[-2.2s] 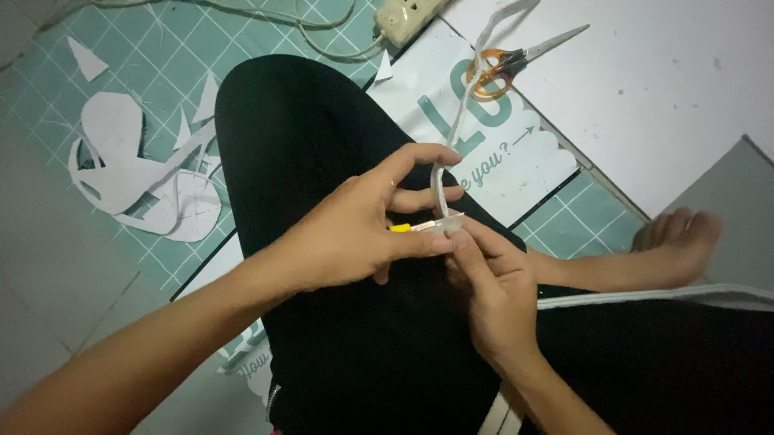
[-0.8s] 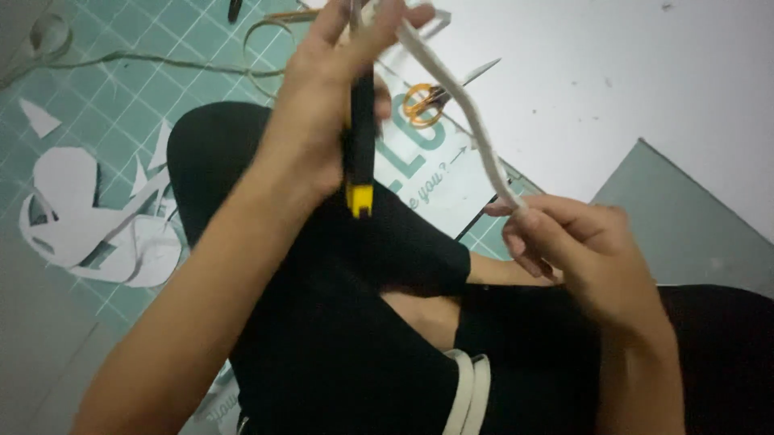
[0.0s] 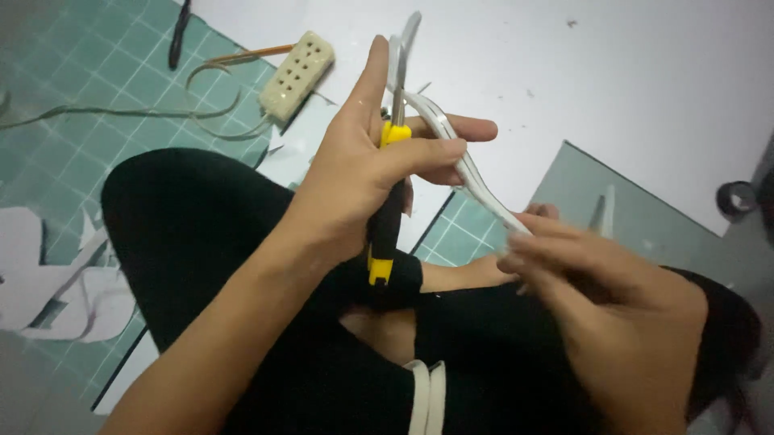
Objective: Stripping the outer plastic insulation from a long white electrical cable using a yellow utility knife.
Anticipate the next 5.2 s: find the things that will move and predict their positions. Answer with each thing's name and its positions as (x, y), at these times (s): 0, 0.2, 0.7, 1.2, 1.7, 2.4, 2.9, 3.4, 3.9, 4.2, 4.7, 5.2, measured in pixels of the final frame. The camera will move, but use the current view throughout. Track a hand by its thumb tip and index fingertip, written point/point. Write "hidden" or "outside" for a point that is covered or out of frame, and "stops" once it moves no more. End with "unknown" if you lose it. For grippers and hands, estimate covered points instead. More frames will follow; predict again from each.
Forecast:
yellow and black utility knife: (391, 175) (406, 168) (373, 176) (382, 177) (385, 103) (427, 48) (524, 69) outside outside outside outside outside
long white electrical cable: (478, 187) (505, 186) (511, 191) (446, 195) (440, 144) (473, 57) outside stops
left hand: (449, 143)/(383, 29) (475, 130)/(431, 0) (425, 178)/(338, 73) (416, 216)/(409, 176) (432, 111)/(414, 76) (449, 41)/(433, 37) (591, 59)/(561, 79) outside unknown
right hand: (518, 266)/(522, 243) (556, 266)/(512, 238) (493, 261)/(494, 237) (455, 261)/(458, 236) (619, 209)/(534, 168) outside/(714, 182) outside outside outside (769, 18)/outside (717, 60)/outside (707, 93)/(703, 3)

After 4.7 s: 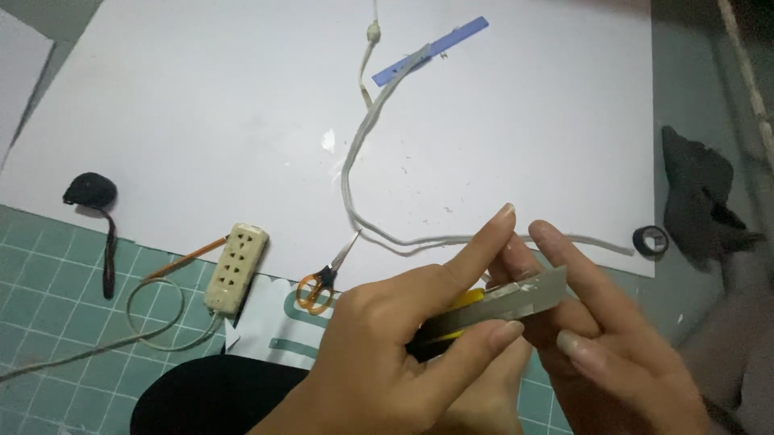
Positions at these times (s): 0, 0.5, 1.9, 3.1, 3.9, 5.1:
yellow and black utility knife: (466, 314) (472, 335) (475, 349) (478, 345) (487, 347) (477, 332)
left hand: (500, 336)/(506, 219) (516, 356)/(516, 240) (520, 361)/(516, 237) (523, 353)/(512, 242) (530, 377)/(537, 289) (507, 350)/(530, 289)
right hand: (578, 346)/(532, 239) (584, 381)/(546, 261) (571, 405)/(562, 265) (568, 390)/(564, 264) (550, 400)/(561, 275) (549, 404)/(562, 264)

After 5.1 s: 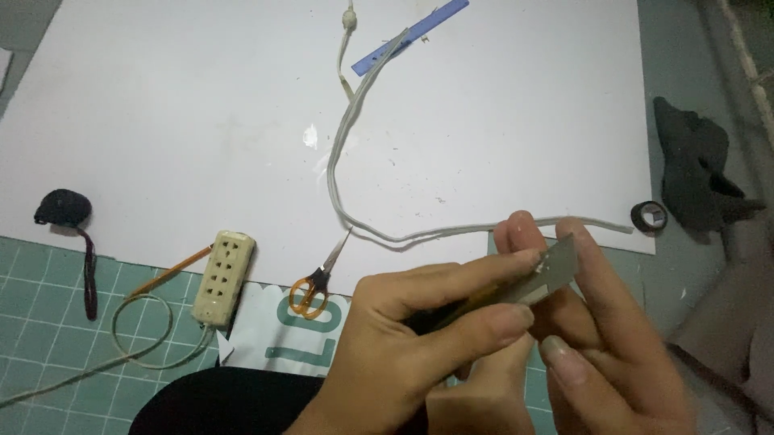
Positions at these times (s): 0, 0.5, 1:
yellow and black utility knife: (478, 304) (475, 346) (417, 309)
left hand: (509, 321)/(529, 257) (490, 294)/(534, 255) (410, 246)/(464, 199)
right hand: (554, 370)/(561, 229) (558, 369)/(540, 233) (602, 351)/(555, 243)

